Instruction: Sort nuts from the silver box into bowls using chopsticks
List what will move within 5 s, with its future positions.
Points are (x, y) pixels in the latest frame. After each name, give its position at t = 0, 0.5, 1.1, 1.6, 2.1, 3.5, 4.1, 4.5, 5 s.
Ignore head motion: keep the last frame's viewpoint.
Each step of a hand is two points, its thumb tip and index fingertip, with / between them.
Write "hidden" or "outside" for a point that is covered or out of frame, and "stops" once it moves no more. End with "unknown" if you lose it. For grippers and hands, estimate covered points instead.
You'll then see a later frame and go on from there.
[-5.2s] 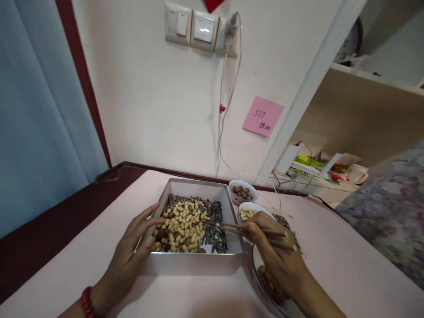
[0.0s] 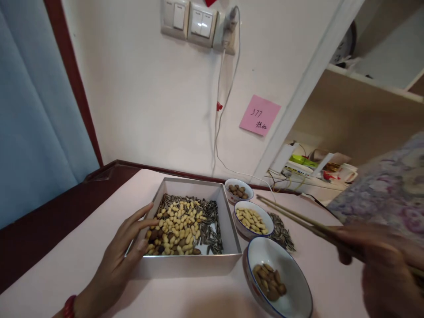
pair of wooden chopsticks: (326, 231) (337, 233) (230, 211) (231, 211) (344, 231) (228, 209) (228, 213) (309, 226) (344, 233)
right hand: (348, 240)/(327, 240) (343, 228)/(323, 226) (222, 202)/(227, 215) (227, 203)/(232, 217) (358, 224)/(339, 227) (225, 198)/(229, 212) (225, 202)/(228, 216) (315, 217)/(297, 220) (351, 223)/(330, 222)

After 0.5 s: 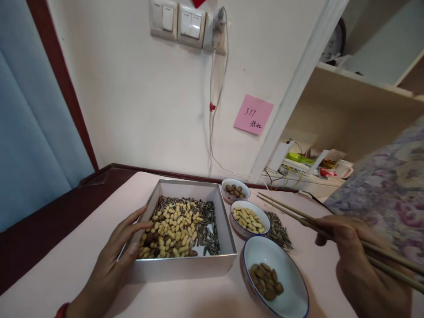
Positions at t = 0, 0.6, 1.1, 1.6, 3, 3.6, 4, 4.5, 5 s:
pair of wooden chopsticks: (328, 230) (223, 211) (225, 212) (335, 227) (222, 210) (222, 213) (299, 224) (335, 229) (224, 209)
right hand: (334, 225)/(315, 223) (216, 202)/(221, 216) (221, 203)/(226, 217) (348, 219)/(330, 224) (219, 199)/(223, 213) (219, 202)/(223, 217) (305, 215)/(288, 218) (341, 220)/(322, 219) (220, 199)/(224, 213)

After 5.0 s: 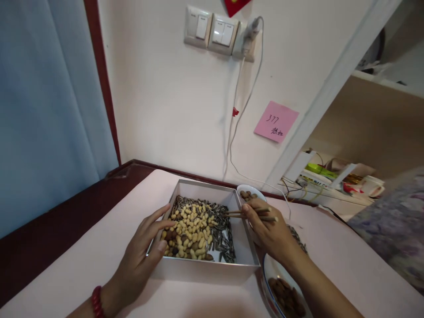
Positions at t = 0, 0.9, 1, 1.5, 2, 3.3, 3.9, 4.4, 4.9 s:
pair of wooden chopsticks: (248, 215) (299, 229) (345, 238) (335, 237) (240, 214) (365, 248) (244, 216) (282, 226) (388, 256)
right hand: (244, 205)/(247, 219) (293, 217)/(285, 226) (341, 225)/(322, 226) (332, 226)/(314, 226) (238, 204)/(239, 217) (376, 240)/(348, 235) (239, 204)/(243, 220) (283, 213)/(274, 224) (391, 241)/(366, 242)

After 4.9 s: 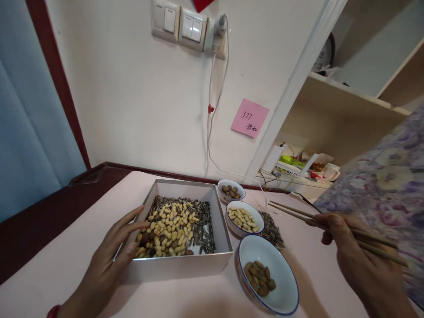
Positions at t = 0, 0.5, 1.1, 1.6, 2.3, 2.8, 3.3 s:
pair of wooden chopsticks: (330, 227) (232, 215) (226, 213) (340, 237) (239, 213) (213, 247) (203, 226)
right hand: (330, 214)/(317, 218) (230, 206)/(229, 218) (225, 202)/(225, 216) (350, 227)/(332, 232) (236, 207)/(230, 218) (204, 249)/(195, 254) (193, 220)/(186, 226)

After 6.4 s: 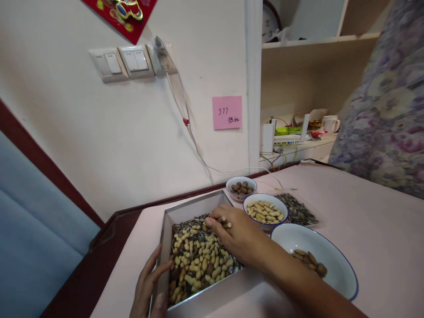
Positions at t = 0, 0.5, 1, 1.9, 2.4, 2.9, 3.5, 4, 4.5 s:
pair of wooden chopsticks: (217, 221) (218, 221) (214, 225) (273, 206) (293, 223) (325, 251) (226, 221) (244, 213) (329, 177)
right hand: (208, 219)/(209, 227) (210, 217)/(211, 227) (206, 221)/(208, 231) (257, 198)/(264, 222) unknown

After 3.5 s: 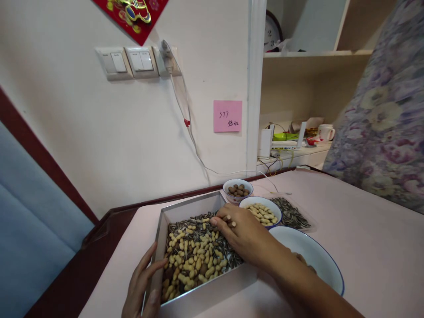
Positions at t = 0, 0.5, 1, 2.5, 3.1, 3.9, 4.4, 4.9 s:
pair of wooden chopsticks: (223, 221) (240, 212) (320, 182) (316, 181) (223, 231) (220, 233) (331, 179) (245, 221)
right hand: (215, 217)/(218, 227) (235, 203)/(244, 221) (308, 171)/(301, 182) (307, 166)/(308, 177) (210, 224)/(218, 237) (210, 223)/(219, 238) (324, 163)/(327, 180) (234, 209)/(238, 225)

